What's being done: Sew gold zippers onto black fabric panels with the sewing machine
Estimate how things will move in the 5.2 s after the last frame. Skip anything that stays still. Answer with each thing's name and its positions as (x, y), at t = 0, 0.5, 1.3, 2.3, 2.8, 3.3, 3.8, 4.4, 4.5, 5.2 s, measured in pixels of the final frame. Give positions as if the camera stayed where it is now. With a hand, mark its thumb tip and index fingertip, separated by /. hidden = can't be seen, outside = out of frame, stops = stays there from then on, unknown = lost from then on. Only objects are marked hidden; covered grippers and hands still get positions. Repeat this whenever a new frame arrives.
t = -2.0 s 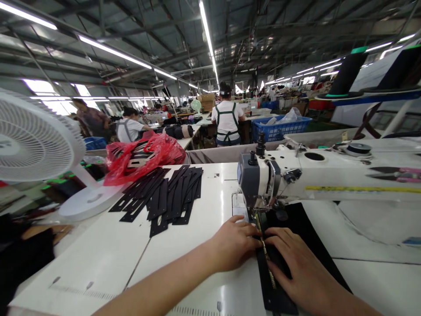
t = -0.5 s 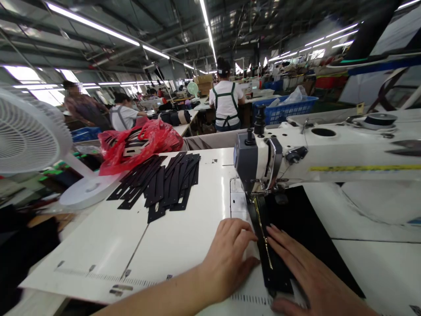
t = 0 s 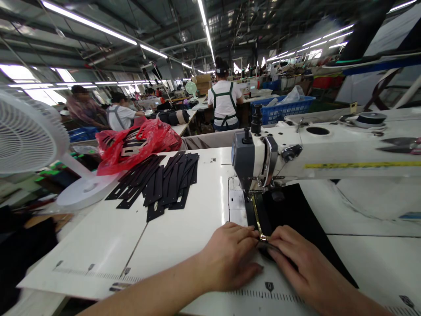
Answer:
black fabric panel with gold zipper: (289, 233) (293, 237) (287, 226) (276, 211) (280, 211) (280, 212) (279, 208) (276, 207) (276, 207) (282, 202)
left hand: (262, 261)/(263, 243) (257, 242)/(261, 224) (257, 231)/(257, 225) (247, 206)/(251, 208) (255, 214)/(260, 210) (252, 212)/(259, 210) (251, 218)/(256, 213) (255, 223)/(251, 210) (252, 216)/(251, 211) (252, 214)/(254, 216)
right hand: (274, 242)/(267, 252) (278, 273)/(260, 262) (269, 230)/(260, 212) (263, 197)/(252, 196) (262, 195)/(260, 201) (258, 196)/(260, 197) (261, 201)/(260, 199) (265, 206)/(264, 214) (265, 207)/(264, 215) (272, 219)/(256, 214)

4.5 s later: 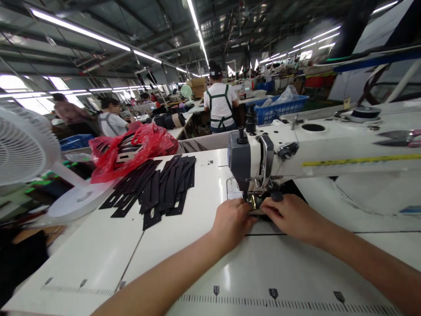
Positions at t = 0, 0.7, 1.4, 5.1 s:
black fabric panel with gold zipper: (276, 208) (282, 203) (276, 199) (299, 225)
left hand: (252, 219)/(250, 213) (252, 216)/(254, 218) (252, 209)/(253, 211) (282, 246)/(284, 240)
right hand: (265, 209)/(264, 217) (273, 221)/(256, 216) (269, 206)/(253, 204) unknown

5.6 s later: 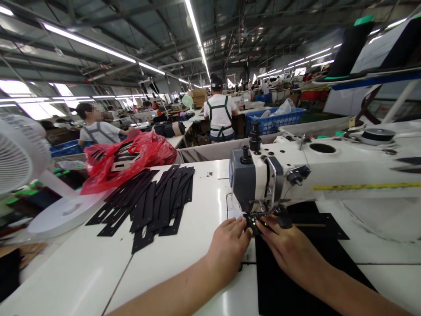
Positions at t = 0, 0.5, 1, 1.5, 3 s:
black fabric panel with gold zipper: (306, 262) (303, 261) (301, 256) (301, 255) outside
left hand: (250, 236)/(253, 230) (250, 231)/(253, 230) (250, 227)/(251, 228) (249, 225)/(251, 227) (254, 314)/(253, 286)
right hand: (268, 231)/(253, 225) (269, 229)/(254, 223) (267, 225)/(253, 221) (266, 223)/(253, 221) outside

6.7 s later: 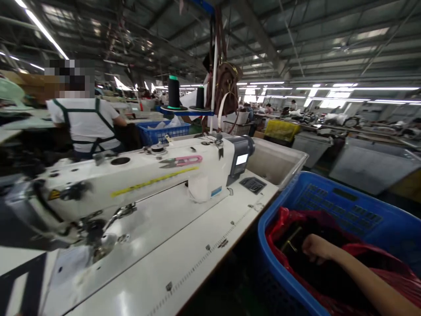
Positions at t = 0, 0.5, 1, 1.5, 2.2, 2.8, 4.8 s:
black fabric panel with gold zipper: (304, 250) (315, 248) (275, 222) (165, 263) (146, 279) (128, 294) (154, 269)
black slotted zipper facing strip: (20, 290) (20, 290) outside outside outside stops
right hand: (297, 231)/(303, 233) (282, 243)/(283, 241) (274, 188)/(276, 183) (168, 267)/(175, 244) unknown

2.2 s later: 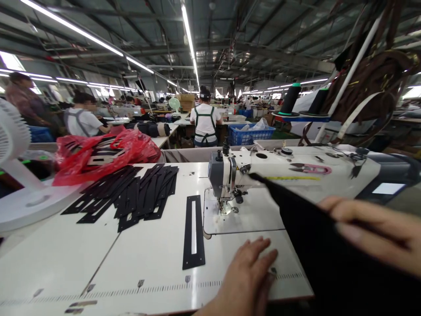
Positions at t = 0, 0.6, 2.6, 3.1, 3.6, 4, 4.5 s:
black fabric panel with gold zipper: (259, 254) (250, 255) (256, 250) (255, 248) (258, 247) (253, 250) (254, 255)
black slotted zipper facing strip: (193, 231) (193, 231) (193, 231) (193, 231) (192, 233) (203, 263) (219, 260)
left hand: (267, 277)/(271, 251) (199, 254)/(198, 231) unknown

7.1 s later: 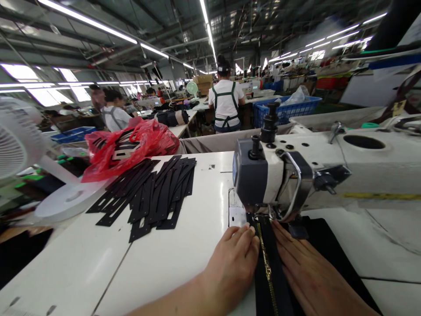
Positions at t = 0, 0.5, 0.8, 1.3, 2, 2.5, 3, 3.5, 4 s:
black fabric panel with gold zipper: (309, 270) (308, 265) (308, 262) (308, 272) (306, 280) (310, 274) (308, 270) (308, 261) (307, 264)
black slotted zipper facing strip: (270, 270) (271, 266) (270, 265) (273, 273) (273, 281) (273, 270) (273, 266) (274, 259) (276, 259)
right hand: (286, 264)/(265, 232) (285, 263)/(264, 234) (284, 262)/(264, 232) (284, 261)/(263, 231) (282, 256)/(261, 230) (283, 253)/(264, 228) (284, 254)/(263, 229) (263, 226)/(261, 222) (258, 219)/(256, 217)

